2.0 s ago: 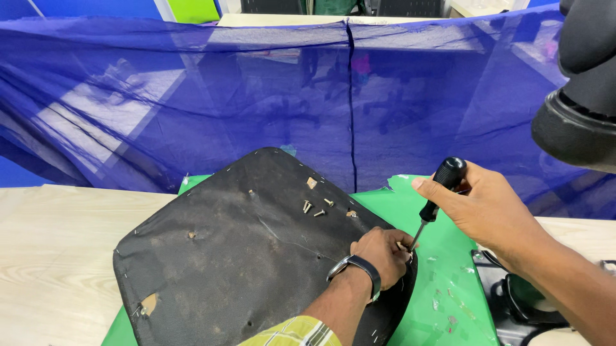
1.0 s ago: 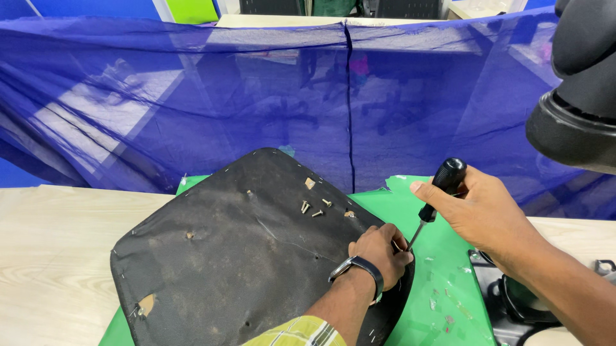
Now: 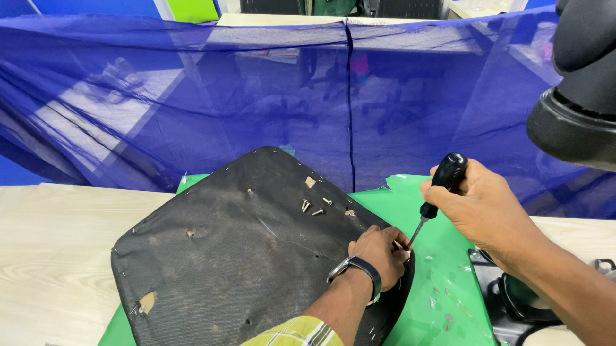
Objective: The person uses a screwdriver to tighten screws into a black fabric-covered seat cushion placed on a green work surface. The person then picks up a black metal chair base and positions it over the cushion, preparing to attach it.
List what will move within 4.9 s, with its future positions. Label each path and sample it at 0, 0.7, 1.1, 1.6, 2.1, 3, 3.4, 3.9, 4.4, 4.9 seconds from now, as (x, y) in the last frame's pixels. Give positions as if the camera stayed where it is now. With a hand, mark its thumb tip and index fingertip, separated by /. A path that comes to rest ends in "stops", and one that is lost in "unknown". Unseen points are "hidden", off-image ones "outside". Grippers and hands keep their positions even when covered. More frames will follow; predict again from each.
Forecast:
black-handled screwdriver: (435, 199) (427, 198) (418, 194) (421, 194) (427, 193) (429, 192) (428, 195) stops
right hand: (423, 187)/(430, 186) (411, 181)/(416, 193) (408, 184)/(419, 174) (414, 185)/(420, 189) (415, 182)/(424, 190) (422, 185)/(431, 183) (413, 183)/(424, 196) (426, 187)/(434, 186) (416, 190)/(428, 198) (428, 200)/(430, 180)

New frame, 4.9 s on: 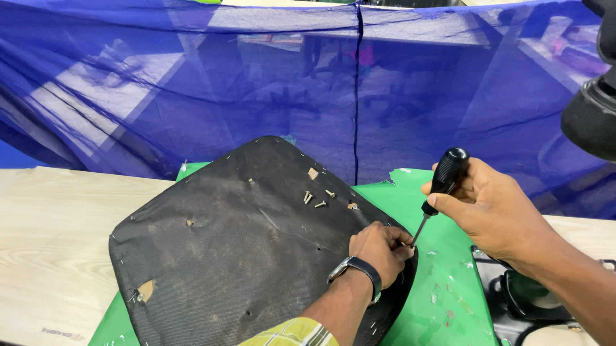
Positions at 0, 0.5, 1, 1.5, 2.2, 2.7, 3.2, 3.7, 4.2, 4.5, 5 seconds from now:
black-handled screwdriver: (436, 196) (441, 195) (423, 198) (440, 194) (405, 202) (446, 201) (441, 201) (441, 198) (444, 198) (440, 198) (439, 201)
right hand: (433, 199)/(436, 178) (419, 192)/(432, 200) (416, 208)/(420, 184) (420, 199)/(456, 203) (391, 212)/(395, 206) (423, 196)/(439, 205) (425, 201)/(455, 205) (423, 196)/(453, 199) (430, 195)/(475, 157) (432, 181)/(451, 157) (438, 187)/(461, 166)

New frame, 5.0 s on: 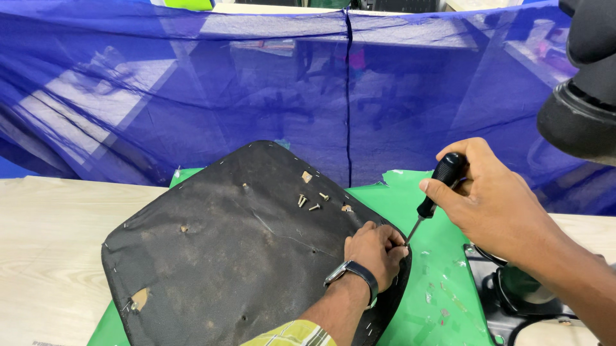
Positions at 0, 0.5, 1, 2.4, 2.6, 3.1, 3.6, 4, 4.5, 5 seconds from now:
black-handled screwdriver: (432, 199) (427, 197) (426, 197) (433, 202) (431, 201) (441, 206) (433, 203) (436, 205) (435, 205) (440, 210)
left hand: (405, 252)/(399, 250) (401, 251)/(400, 247) (400, 250)/(400, 247) (400, 252)/(403, 247) (404, 258)/(399, 240) (403, 255)/(402, 246) (411, 260)/(398, 238) (406, 254)/(399, 246) (403, 256)/(400, 236) (408, 255)/(398, 248)
right hand: (430, 186)/(452, 165) (420, 184)/(446, 160) (419, 184)/(446, 159) (442, 183)/(435, 155) (434, 185)/(442, 168) (443, 180)/(453, 175) (438, 184)/(446, 171) (432, 179)/(474, 199) (451, 187)/(445, 162) (432, 185)/(466, 208)

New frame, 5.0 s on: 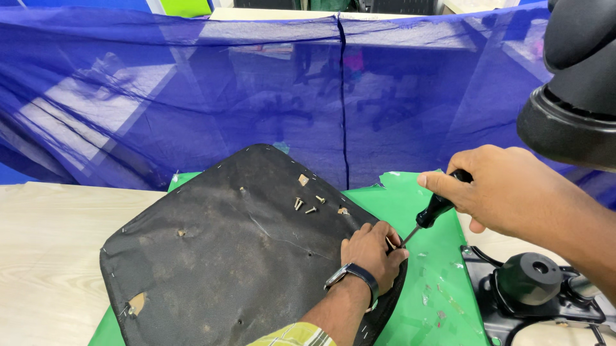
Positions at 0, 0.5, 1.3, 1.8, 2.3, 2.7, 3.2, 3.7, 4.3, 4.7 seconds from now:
black-handled screwdriver: (433, 210) (430, 205) (436, 215) (420, 203) (428, 210) (436, 215) (426, 206) stops
right hand: (425, 185)/(460, 207) (444, 188)/(442, 168) (435, 190)/(464, 206) (429, 179)/(432, 164) (421, 176)/(483, 215) (442, 204)/(449, 182) (433, 188)/(449, 187) (418, 180)/(473, 220) (440, 205)/(433, 182) (430, 189)/(436, 178)

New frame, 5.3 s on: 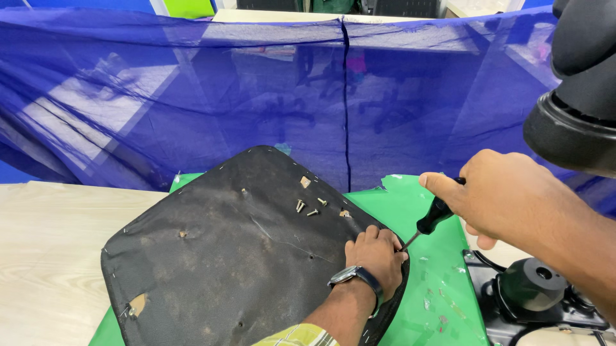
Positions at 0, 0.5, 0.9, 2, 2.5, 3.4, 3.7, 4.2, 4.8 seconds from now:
right hand: (427, 180)/(473, 223) (426, 208)/(419, 191) (425, 186)/(453, 192) (443, 197)/(437, 179) (422, 179)/(477, 224) (439, 197)/(438, 183) (421, 186)/(474, 221) (437, 203)/(452, 189) (436, 191)/(462, 199)

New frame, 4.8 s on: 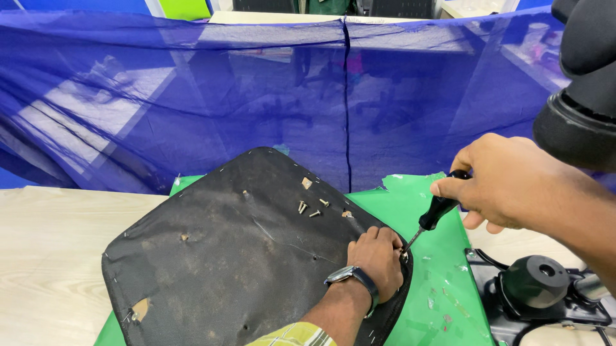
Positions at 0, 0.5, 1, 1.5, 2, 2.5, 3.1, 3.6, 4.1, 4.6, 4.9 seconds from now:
black-handled screwdriver: (434, 211) (434, 219) (429, 215) (432, 213) (436, 228) (424, 210) (434, 218) (430, 210) (434, 218) (435, 219) (428, 215)
left hand: (395, 254)/(397, 244) (407, 256)/(396, 252) (400, 255)/(403, 246) (406, 263)/(398, 248) (409, 256)/(401, 245) (404, 259)/(397, 243) (407, 256)/(398, 252) (402, 258)/(398, 245) (399, 262)/(397, 253) (416, 247)/(410, 241) (407, 247)/(409, 243)
right hand: (436, 191)/(462, 198) (438, 180)/(481, 224) (449, 209)/(431, 192) (421, 190)/(470, 211) (426, 196)/(451, 193) (435, 195)/(434, 178) (427, 193)/(463, 212) (449, 196)/(447, 178) (426, 192)/(481, 229) (428, 191)/(451, 191) (446, 192)/(438, 179)

